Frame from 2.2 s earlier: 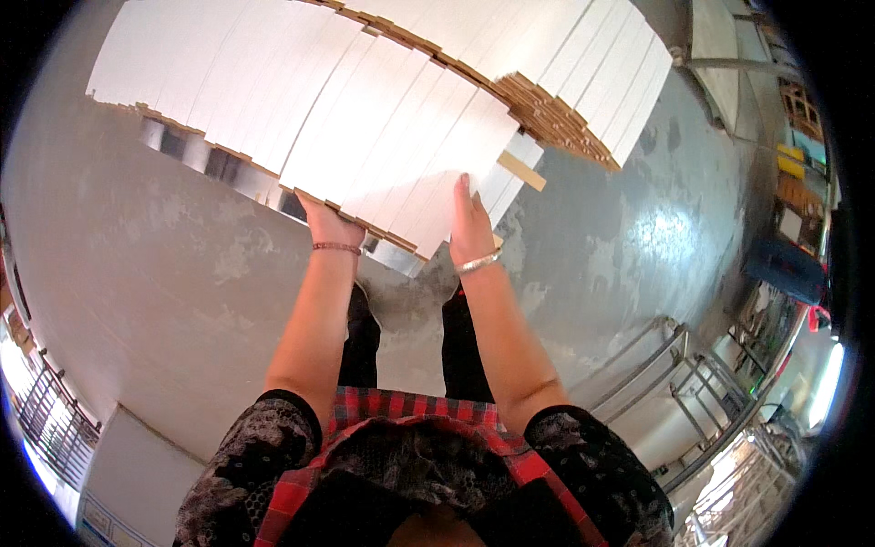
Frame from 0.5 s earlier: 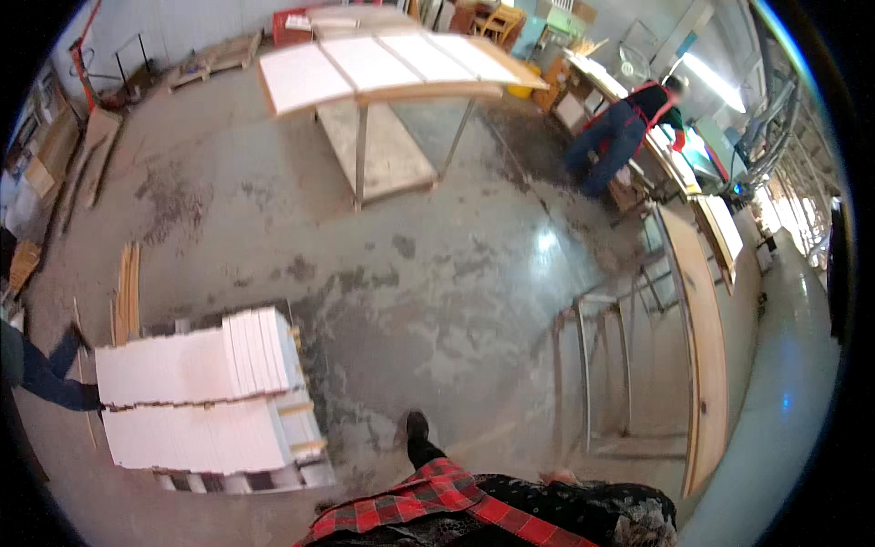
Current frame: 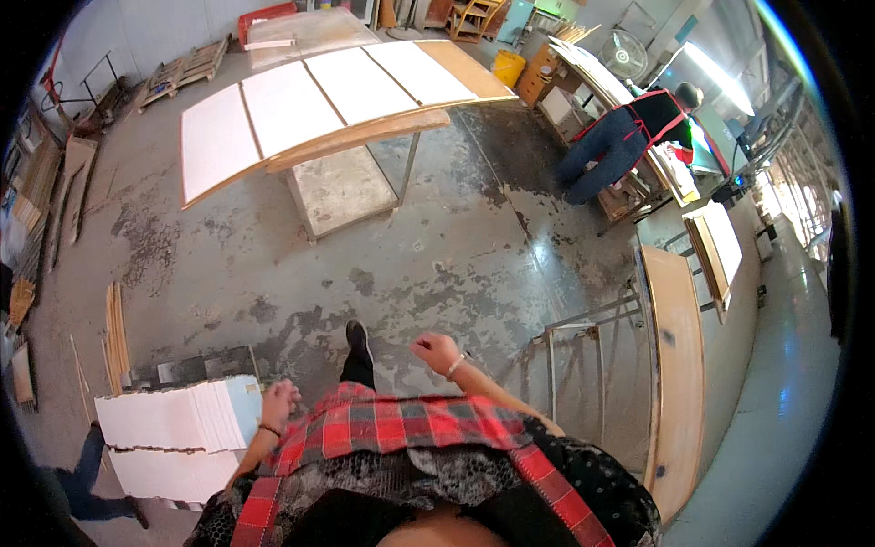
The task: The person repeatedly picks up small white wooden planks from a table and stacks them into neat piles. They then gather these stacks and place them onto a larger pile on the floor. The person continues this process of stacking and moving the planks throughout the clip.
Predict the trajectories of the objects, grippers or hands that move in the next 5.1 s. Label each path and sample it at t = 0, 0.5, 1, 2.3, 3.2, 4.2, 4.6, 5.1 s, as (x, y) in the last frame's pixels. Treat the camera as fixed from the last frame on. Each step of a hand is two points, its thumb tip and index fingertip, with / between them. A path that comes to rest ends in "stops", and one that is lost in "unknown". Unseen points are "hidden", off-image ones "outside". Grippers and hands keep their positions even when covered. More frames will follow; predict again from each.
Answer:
stack of white planks: hidden hidden (427, 117) (423, 118) (406, 111) (400, 116) stops
left hand: (287, 381)/(290, 383) (413, 157)/(409, 153) (441, 129)/(433, 118) (418, 134)/(406, 116) (409, 130)/(388, 107) (396, 131)/(378, 105) (396, 137)/(375, 107) (331, 162)/(313, 146)
right hand: (415, 348)/(418, 344) (471, 141)/(472, 141) (441, 125)/(435, 123) (419, 113)/(409, 110) (399, 97)/(389, 95) (394, 112)/(388, 111) (395, 109)/(393, 114) (383, 119)/(378, 116)

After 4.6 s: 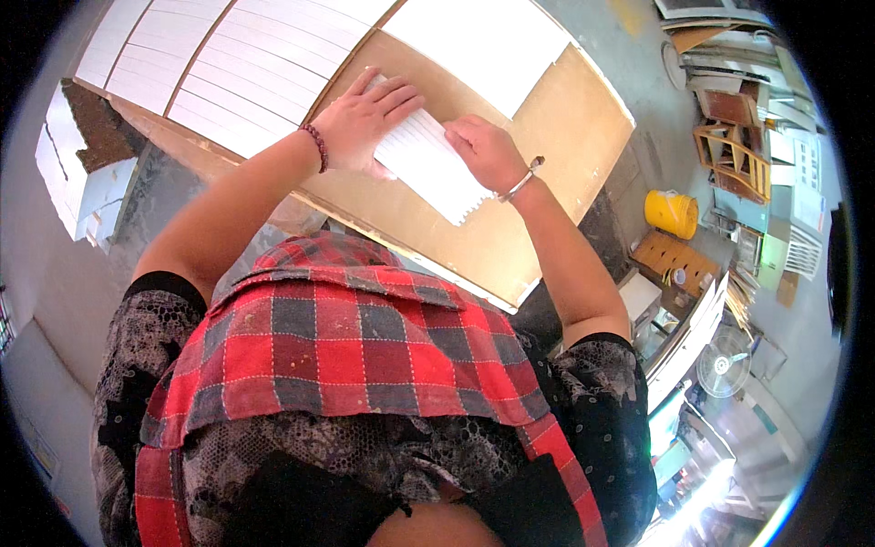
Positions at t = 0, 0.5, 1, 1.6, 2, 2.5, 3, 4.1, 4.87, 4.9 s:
stack of white planks: hidden hidden (222, 129) (227, 126) (243, 125) (250, 101) (258, 87) (261, 89) (265, 83) (265, 83)
left hand: (387, 169)/(423, 98) (247, 122)/(244, 77) (223, 152)/(220, 132) (225, 132)/(220, 106) (230, 150)/(244, 104) (238, 124)/(251, 71) (242, 110)/(262, 50) (238, 106)/(253, 56) (148, 109)/(147, 91) (150, 108)/(149, 92)
right hand: (451, 133)/(448, 131) (355, 151)/(368, 131) (251, 150)/(250, 135) (260, 146)/(263, 125) (265, 82)/(267, 63) (274, 73)/(276, 57) (297, 65)/(293, 55) (276, 143)/(315, 77) (166, 114)/(167, 95) (165, 115)/(167, 97)

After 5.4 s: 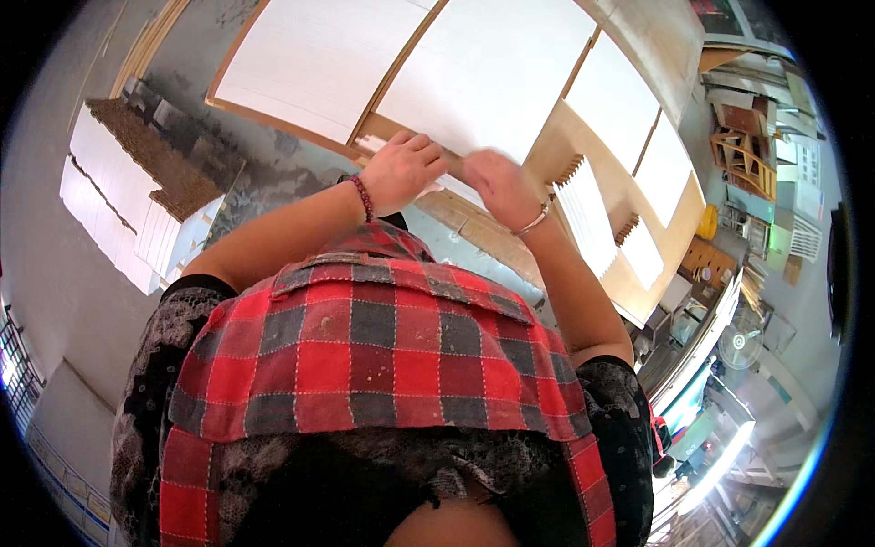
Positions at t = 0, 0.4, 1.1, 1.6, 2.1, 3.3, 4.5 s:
stack of white planks: (431, 175) (447, 171) (465, 141) (479, 132) (484, 115) (474, 64) (474, 64)
left hand: (435, 186)/(441, 167) (434, 184)/(443, 158) (450, 168)/(460, 120) (450, 164)/(469, 110) (459, 147)/(483, 86) (282, 124)/(279, 80) (299, 107)/(295, 75)
right hand: (466, 178)/(463, 163) (483, 145)/(487, 124) (486, 140)/(481, 123) (496, 101)/(505, 91) (494, 117)/(490, 108) (312, 131)/(323, 95) (329, 103)/(340, 82)

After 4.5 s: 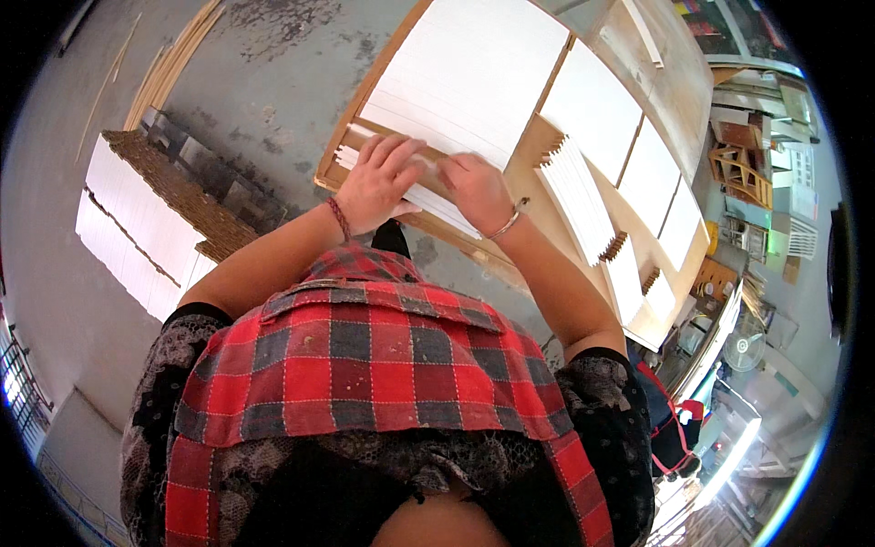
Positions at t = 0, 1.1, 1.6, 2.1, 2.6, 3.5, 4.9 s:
stack of white planks: (410, 191) (428, 163) (433, 148) (442, 139) (435, 156) hidden (551, 208)
left hand: (415, 199)/(416, 170) (422, 185)/(434, 132) (422, 183)/(438, 122) (430, 173)/(448, 101) (442, 191)/(457, 112) (663, 216)/(666, 207) (654, 265)/(659, 259)
right hand: (437, 194)/(444, 172) (464, 140)/(467, 121) (474, 113)/(480, 101) (485, 100)/(489, 99) (487, 80)/(492, 69) (668, 262)/(675, 253) (667, 249)/(671, 242)

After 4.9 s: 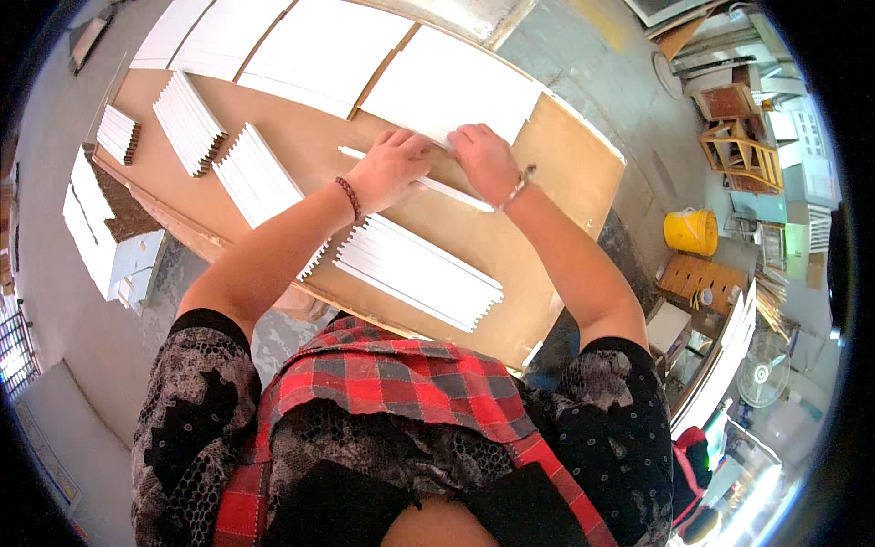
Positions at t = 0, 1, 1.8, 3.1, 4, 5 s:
stack of white planks: (417, 179) (424, 156) (447, 129) (430, 155) (429, 164) (379, 128)
left hand: (421, 186)/(420, 171) (427, 186)/(429, 156) (445, 160)/(445, 110) (443, 202)/(459, 138) (442, 203)/(462, 135) (306, 115)/(311, 96)
right hand: (452, 156)/(457, 141) (468, 118)/(468, 104) (474, 123)/(478, 112) (470, 110)/(481, 112) (509, 128)/(520, 126) (341, 78)/(341, 72)

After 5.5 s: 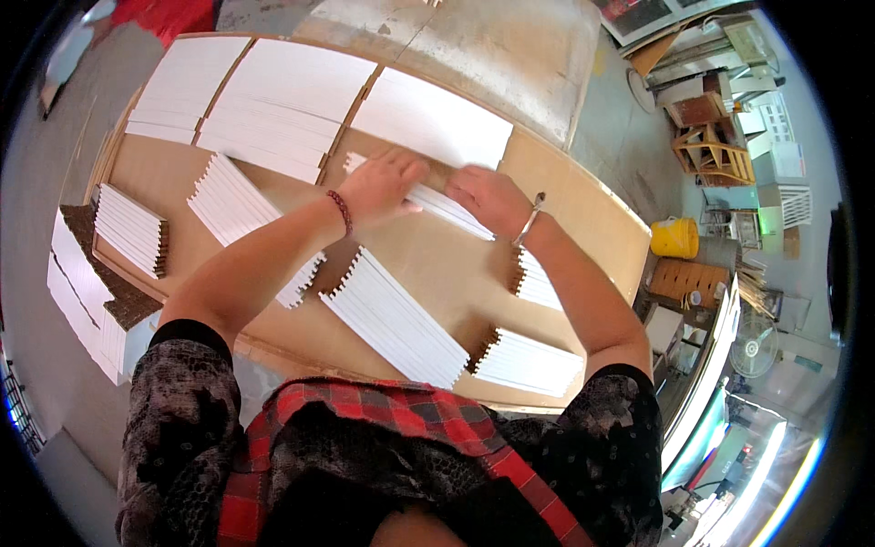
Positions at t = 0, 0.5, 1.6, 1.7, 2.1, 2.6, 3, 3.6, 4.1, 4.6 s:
stack of white planks: (421, 196) (434, 179) (440, 169) (436, 183) (433, 195) (428, 210) (401, 220) (426, 209) (382, 213) (382, 213)
left hand: (417, 210)/(417, 179) (428, 192)/(438, 151) (436, 196)/(451, 138) (435, 214)/(451, 154) (454, 231)/(453, 185) (431, 235)/(440, 174) (433, 250)/(442, 196) (423, 241)/(438, 174) (274, 129)/(268, 113) (282, 144)/(287, 124)
right hand: (453, 197)/(452, 187) (465, 167)/(465, 156) (473, 158)/(479, 158) (474, 154)/(483, 153) (277, 164)/(283, 149) (473, 185)/(476, 184) (289, 154)/(292, 130) (469, 183)/(468, 183) (306, 135)/(307, 118) (319, 136)/(319, 120)

